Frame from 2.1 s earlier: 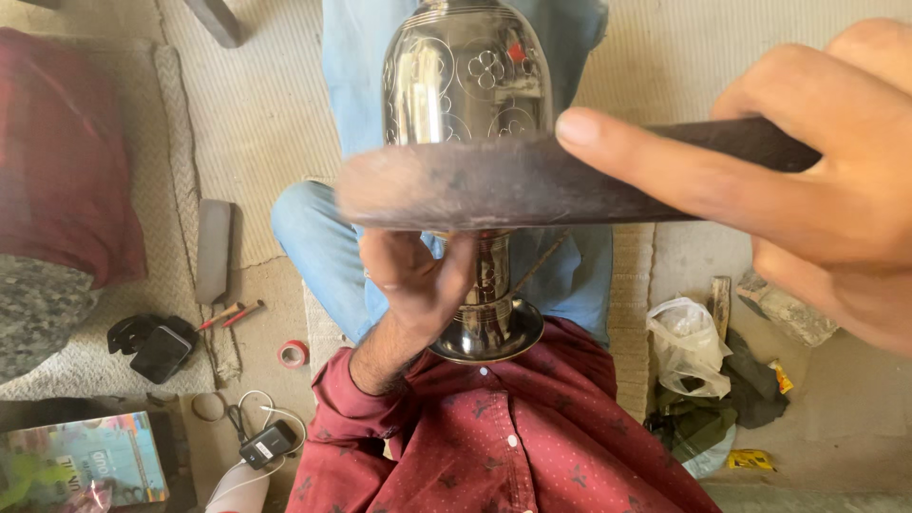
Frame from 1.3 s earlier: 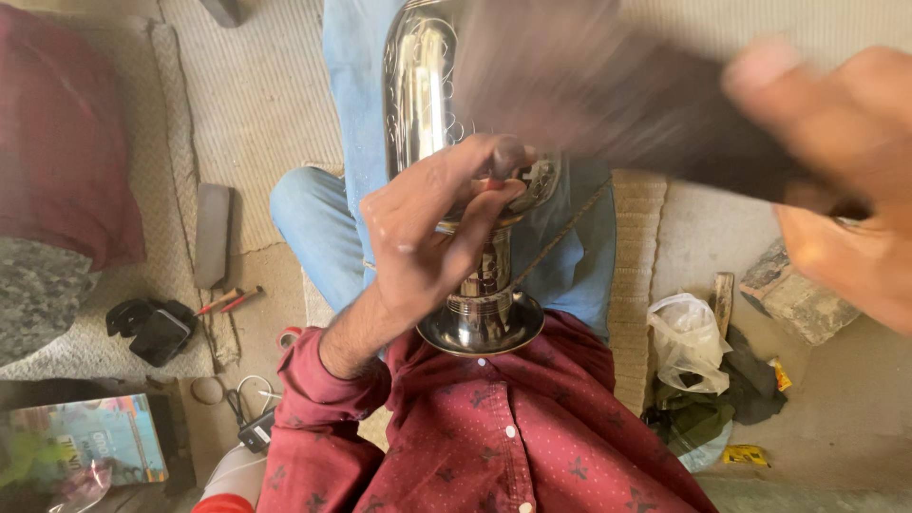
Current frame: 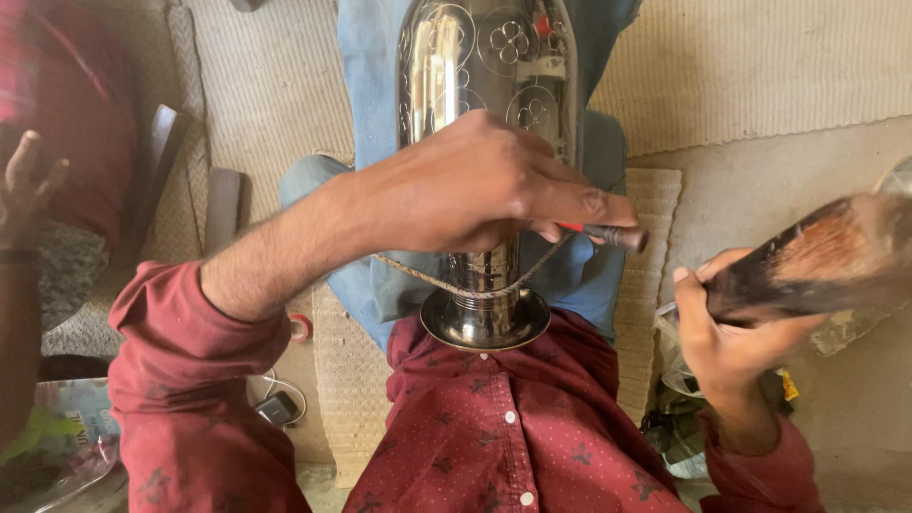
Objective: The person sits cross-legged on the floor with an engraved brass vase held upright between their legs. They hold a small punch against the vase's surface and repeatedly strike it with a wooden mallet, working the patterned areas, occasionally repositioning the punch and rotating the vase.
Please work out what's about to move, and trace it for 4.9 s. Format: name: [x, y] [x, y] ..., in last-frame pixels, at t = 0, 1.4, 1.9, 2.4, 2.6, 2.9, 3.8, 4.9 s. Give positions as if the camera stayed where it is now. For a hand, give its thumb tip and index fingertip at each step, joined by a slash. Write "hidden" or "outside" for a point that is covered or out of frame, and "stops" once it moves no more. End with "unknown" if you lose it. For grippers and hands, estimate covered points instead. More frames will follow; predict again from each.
dark wooden mallet: [812, 264] [731, 230] [856, 352] [842, 253] [829, 219] [845, 154] [694, 98] [635, 117]
metal punch with red band: [591, 231] [599, 182] [600, 207] [602, 208] [600, 197] [592, 178] [502, 155] hidden
left hand: [541, 226]/[639, 214] [571, 221]/[656, 155] [569, 237]/[670, 186] [568, 237]/[667, 186] [563, 216]/[665, 168] [563, 205]/[636, 129] [505, 176]/[491, 105] [487, 196]/[419, 172]
right hand: [684, 272]/[753, 252] [625, 287]/[682, 261] [797, 325]/outside [729, 271]/[809, 241] [733, 257]/[837, 212] [753, 233]/[829, 172] [790, 145]/[794, 68] [718, 135]/[717, 66]

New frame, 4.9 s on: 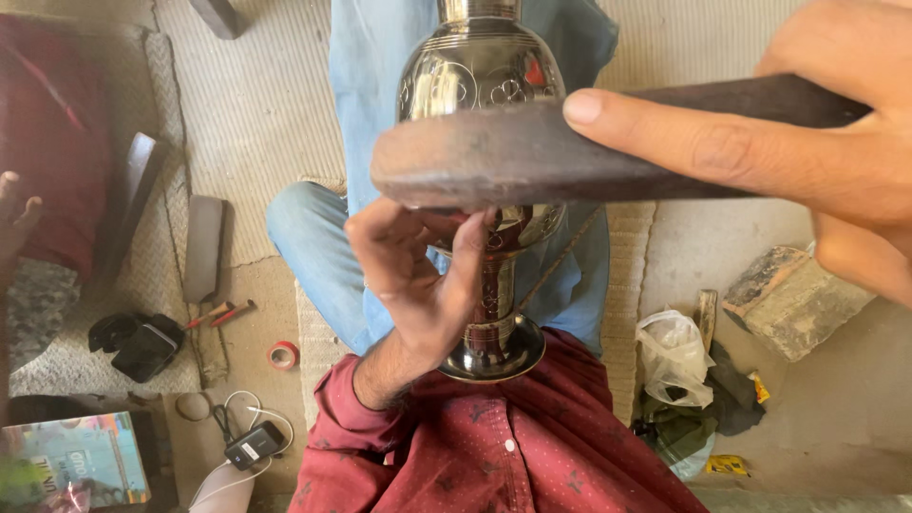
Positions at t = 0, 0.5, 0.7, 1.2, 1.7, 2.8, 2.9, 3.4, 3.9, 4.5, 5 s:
dark wooden mallet: [613, 145] [555, 94] [570, 108] [662, 115] [697, 145] [685, 205] [700, 194] [674, 114] [678, 147] [811, 173] [728, 233]
metal punch with red band: hidden [434, 211] [453, 197] [495, 174] [531, 183] [556, 205] [508, 178] [457, 187] [511, 193] [570, 213] [595, 227]
left hand: [476, 221]/[411, 201] [474, 218]/[400, 204] [480, 208]/[424, 193] [504, 198]/[487, 126] [528, 208]/[541, 131] [533, 220]/[573, 173] [513, 199]/[523, 141] [491, 210]/[443, 170] [521, 203]/[520, 150] [550, 227]/[594, 177] [558, 239]/[641, 198]
right hand: [689, 162]/[687, 101] [693, 148]/[695, 88] [687, 150]/[689, 95] [720, 154]/[737, 101] [740, 199]/[773, 160] [696, 253]/[746, 201] [696, 247]/[754, 188] [755, 171]/[733, 107] [751, 176]/[743, 126] [753, 258]/[764, 259] [703, 281]/[776, 235]

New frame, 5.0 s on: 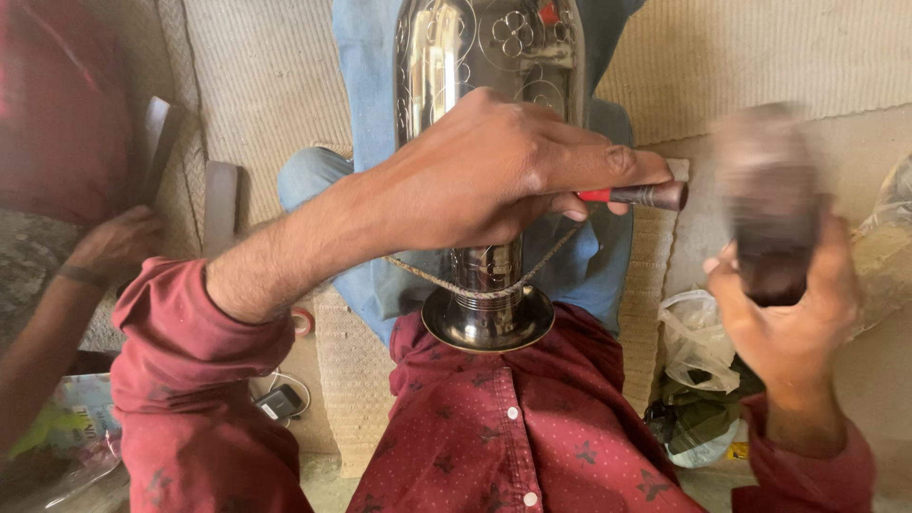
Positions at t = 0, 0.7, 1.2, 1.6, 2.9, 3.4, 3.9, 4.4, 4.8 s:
dark wooden mallet: [770, 207] [725, 238] [718, 268] [719, 248] [716, 270] [846, 331] [803, 233] outside [813, 69]
metal punch with red band: [616, 195] [620, 206] [614, 225] [613, 212] [599, 230] [614, 214] [613, 195] [568, 146] [520, 141]
left hand: [576, 208]/[669, 162] [585, 237]/[690, 220] [571, 244]/[681, 240] [583, 223]/[693, 208] [567, 236]/[664, 234] [570, 240]/[685, 217] [579, 223]/[666, 169] [552, 172]/[582, 103] [525, 156]/[524, 87]
right hand: [736, 260]/[825, 209] [671, 285]/[751, 256] [686, 287]/[756, 292] [687, 281]/[805, 257] [695, 277]/[802, 268] [752, 295]/outside [750, 266]/[864, 248] [825, 205]/[843, 188] [822, 166]/[832, 133]

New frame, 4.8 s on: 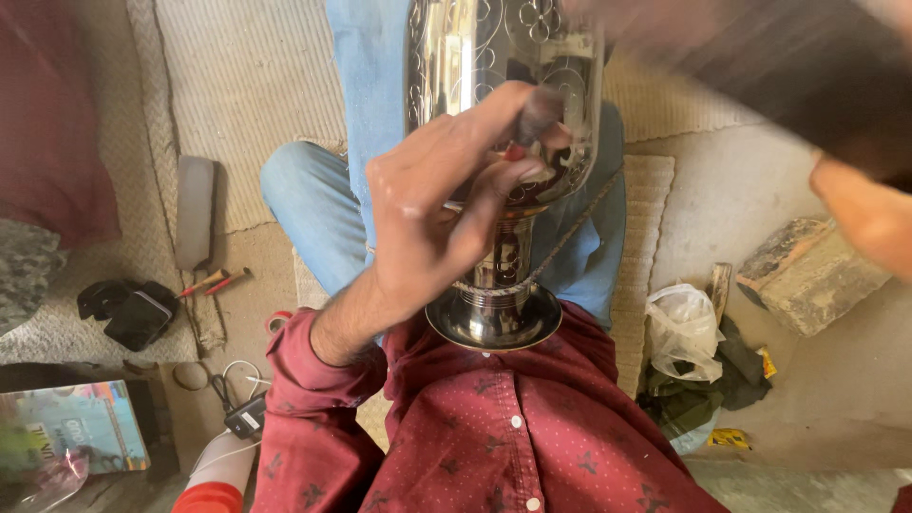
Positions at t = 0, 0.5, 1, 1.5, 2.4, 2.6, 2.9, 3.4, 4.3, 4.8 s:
dark wooden mallet: [784, 71] [742, 55] [547, 142] [590, 156] [615, 288] [621, 270] [621, 267] [625, 276] [727, 272] [810, 224]
metal punch with red band: [524, 135] [451, 165] [394, 172] [350, 178] [400, 258] [423, 291] [428, 301] [455, 304] [505, 120] [607, 164]
left hand: [526, 152]/[533, 80] [489, 168]/[448, 125] [475, 197]/[418, 176] [401, 181]/[326, 168] [421, 254]/[376, 252] [444, 279]/[398, 287] [452, 291]/[411, 298] [476, 294]/[444, 291] [521, 155]/[510, 70] [580, 199]/[648, 131]
right hand: [791, 164]/[801, 132] [738, 170]/[712, 115] [708, 176]/[648, 103] [688, 218]/[657, 112] [536, 344]/[556, 275] [558, 327]/[568, 260] [557, 326]/[566, 260] [554, 340]/[564, 274] [579, 270]/[617, 237] [673, 269]/[750, 228]

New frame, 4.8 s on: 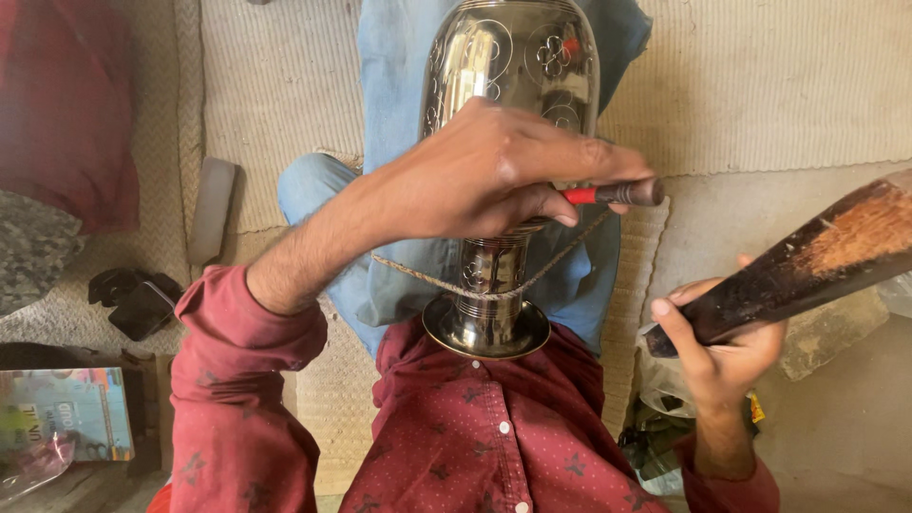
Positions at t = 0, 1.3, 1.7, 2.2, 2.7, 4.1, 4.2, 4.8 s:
dark wooden mallet: [798, 271] [679, 175] [684, 135] [709, 196] [752, 220] [651, 134] [641, 168] [544, 230]
metal punch with red band: [601, 195] hidden hidden [577, 195] [593, 209] [490, 187] hidden hidden
left hand: [575, 226]/[640, 168] [500, 198]/[490, 175] [497, 197]/[456, 169] [551, 215]/[605, 170] [539, 225]/[628, 177] [495, 198]/[491, 182] [483, 201]/[476, 190] [481, 238]/[412, 213]
right hand: [665, 305]/[740, 270] [814, 240]/[741, 187] [826, 226]/[753, 174] [784, 269]/[811, 191] [752, 260]/[831, 225] [800, 207]/[741, 117] [798, 211]/[704, 127] [767, 244]/[613, 185]

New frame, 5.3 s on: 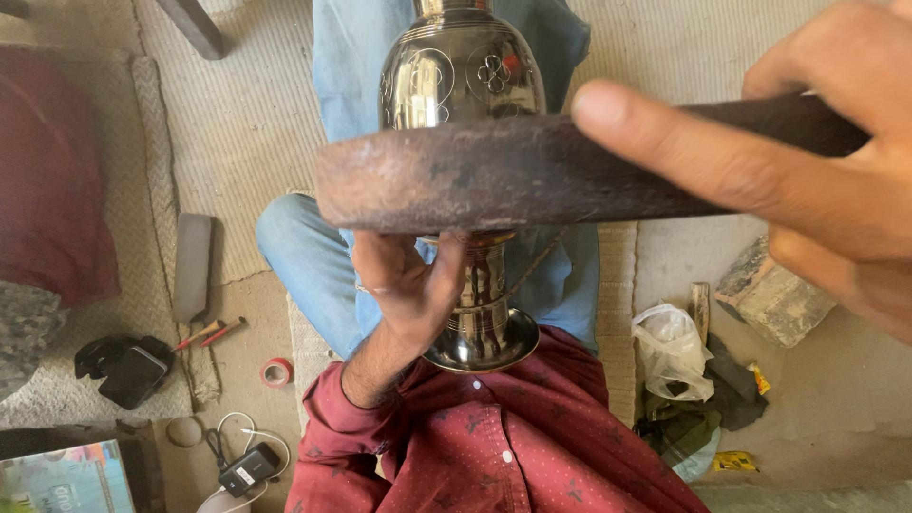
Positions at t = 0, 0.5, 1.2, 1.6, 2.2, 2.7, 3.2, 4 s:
dark wooden mallet: [584, 165] [546, 151] [641, 165] [805, 127] [662, 257] [651, 286] [730, 344] [786, 330]
metal punch with red band: hidden hidden [481, 206] [519, 207] [570, 246] [566, 270] [565, 147] [570, 227]
left hand: [454, 230]/[405, 200] [458, 232]/[422, 211] [484, 216]/[478, 185] [505, 217]/[525, 171] [510, 246]/[607, 229] [529, 270]/[622, 270] [548, 195]/[608, 132] [543, 254]/[629, 206]
right hand: [765, 178]/[639, 135] [758, 178]/[659, 108] [762, 202]/[704, 115] [743, 208]/[754, 194] [671, 274]/[715, 254] [645, 276]/[688, 282] [598, 294]/[637, 288] [736, 319]/[858, 312]

